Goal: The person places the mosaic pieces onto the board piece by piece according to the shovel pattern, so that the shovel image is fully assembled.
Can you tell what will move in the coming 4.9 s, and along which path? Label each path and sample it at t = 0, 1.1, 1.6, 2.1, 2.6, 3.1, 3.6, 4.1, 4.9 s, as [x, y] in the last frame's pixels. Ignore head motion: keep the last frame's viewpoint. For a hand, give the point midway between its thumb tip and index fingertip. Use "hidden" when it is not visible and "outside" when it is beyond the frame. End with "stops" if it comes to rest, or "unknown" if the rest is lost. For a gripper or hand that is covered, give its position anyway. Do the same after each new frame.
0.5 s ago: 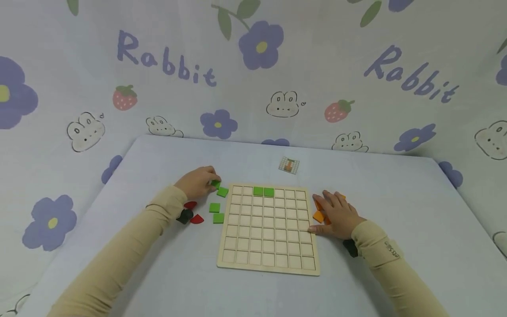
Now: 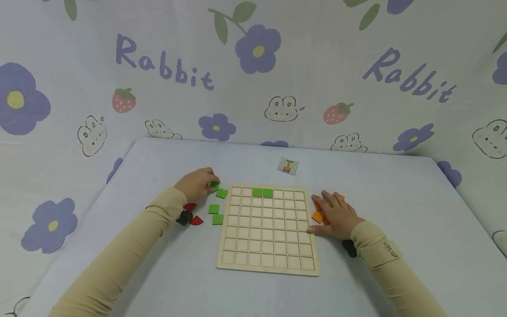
green square tile: [215, 185] [235, 174] [255, 175] [272, 182] [277, 188] [278, 190] [278, 194] stops
left hand: [225, 184] [244, 174] [263, 176] [280, 182] [284, 190] [285, 192] [285, 194] [285, 194] [255, 188]

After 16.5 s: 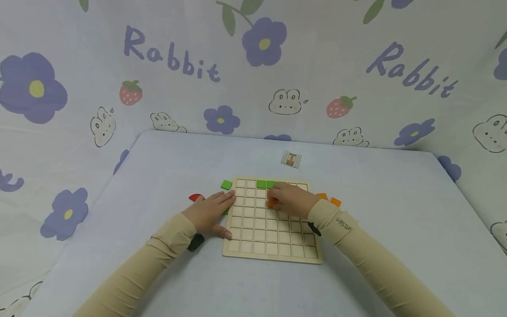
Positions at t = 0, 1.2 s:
right hand: [274, 202] [290, 198]

